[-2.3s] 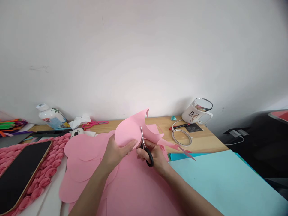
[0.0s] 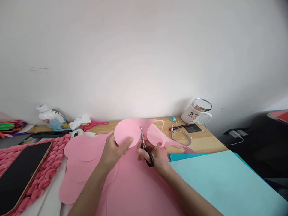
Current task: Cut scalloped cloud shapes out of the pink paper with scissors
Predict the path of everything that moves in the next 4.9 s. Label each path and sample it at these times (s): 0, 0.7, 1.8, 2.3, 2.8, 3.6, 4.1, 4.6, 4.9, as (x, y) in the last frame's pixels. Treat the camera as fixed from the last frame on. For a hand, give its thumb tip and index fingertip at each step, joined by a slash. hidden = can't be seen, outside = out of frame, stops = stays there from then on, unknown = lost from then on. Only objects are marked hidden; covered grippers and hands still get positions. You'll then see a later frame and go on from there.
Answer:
pink paper sheet with cutouts: (150, 131) (151, 132) (154, 134) stops
left hand: (133, 138)/(128, 141) (135, 143)/(131, 149) (134, 143)/(128, 151) (134, 140)/(128, 150) (136, 144)/(132, 151) (134, 144)/(130, 153) stops
right hand: (135, 151)/(141, 155) (135, 151)/(139, 153) (137, 150)/(140, 153) (137, 149)/(142, 157) (136, 151)/(136, 150) (135, 150)/(140, 156) (135, 152)/(141, 157) (136, 152)/(141, 155) (137, 151)/(139, 150)

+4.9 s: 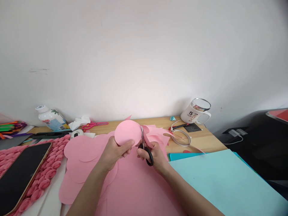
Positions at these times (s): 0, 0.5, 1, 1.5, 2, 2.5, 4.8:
pink paper sheet with cutouts: (155, 134) (155, 134) (155, 135) (153, 136) (153, 136) (153, 136) (155, 150)
pink paper circle: (128, 133) (127, 132) (126, 131) (126, 133) (126, 133) (126, 131) (102, 137)
left hand: (134, 143)/(128, 151) (133, 141)/(124, 150) (133, 137)/(131, 150) (134, 142)/(127, 150) (134, 142)/(126, 150) (133, 139)/(126, 150) (116, 127)/(114, 141)

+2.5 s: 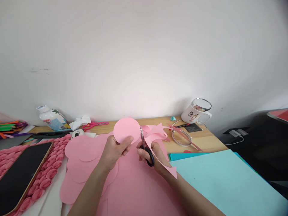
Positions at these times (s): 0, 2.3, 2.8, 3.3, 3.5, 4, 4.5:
black-handled scissors: (144, 146) (142, 145) (138, 137) (141, 144) (143, 149) (151, 141) (158, 139)
pink paper sheet with cutouts: (154, 136) (155, 150) (164, 146) (143, 137) (99, 134) (124, 134) (132, 135)
pink paper circle: (126, 131) (103, 137) stops
left hand: (133, 139)/(126, 150) (116, 127)/(115, 141) (160, 170)/(168, 156) (121, 130)/(122, 133) (113, 129)/(109, 130) (115, 137)/(111, 134) (140, 140)/(137, 144)
right hand: (137, 152)/(137, 152) (138, 152)/(139, 151) (147, 148)/(141, 149) unknown

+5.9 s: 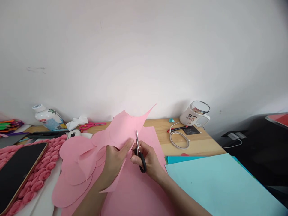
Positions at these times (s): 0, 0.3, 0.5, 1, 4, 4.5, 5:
black-handled scissors: (139, 153) (140, 153) (140, 152) (142, 151) (144, 149) stops
left hand: (132, 139)/(130, 134) (132, 140)/(128, 141) (131, 140)/(127, 142) unknown
right hand: (130, 160)/(134, 153) (130, 162)/(136, 149) (131, 159)/(138, 152) (133, 158)/(137, 150) (133, 158)/(140, 149) (133, 156)/(140, 148) (133, 155)/(141, 149)

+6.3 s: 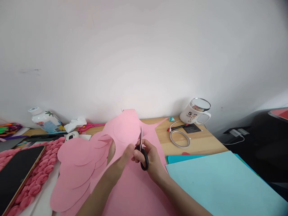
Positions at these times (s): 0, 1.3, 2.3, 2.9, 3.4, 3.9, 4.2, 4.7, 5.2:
pink paper sheet with cutouts: (124, 130) (126, 132) (125, 130) (123, 131) (122, 132) (120, 133) stops
left hand: (133, 142)/(134, 142) (134, 141)/(126, 131) (130, 139)/(125, 132) (134, 142)/(131, 136) (133, 142)/(133, 143) (130, 140)/(129, 142) (132, 142)/(130, 138) (132, 141)/(132, 140) (130, 141)/(129, 145)
right hand: (131, 151)/(137, 148) (134, 150)/(139, 147) (135, 152)/(137, 147) (131, 153)/(138, 146) (131, 153)/(137, 146) (130, 156)/(137, 149) (130, 157)/(136, 141) stops

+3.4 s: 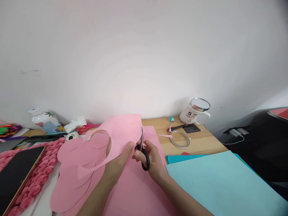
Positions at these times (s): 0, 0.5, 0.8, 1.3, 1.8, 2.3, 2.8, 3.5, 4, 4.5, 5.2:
left hand: (133, 142)/(132, 143) (130, 140)/(128, 142) (132, 142)/(130, 138) (132, 141)/(132, 140) (130, 141)/(129, 145) (133, 141)/(128, 135) (132, 141)/(126, 132) (129, 140)/(126, 141) (131, 141)/(126, 134) stops
right hand: (131, 153)/(137, 146) (130, 156)/(137, 149) (130, 157)/(136, 141) (130, 156)/(136, 141) (132, 155)/(135, 142) (129, 158)/(137, 149) (130, 156)/(136, 150) (128, 159)/(133, 153) (130, 159)/(135, 151) (129, 159)/(134, 152) (128, 160)/(134, 153)

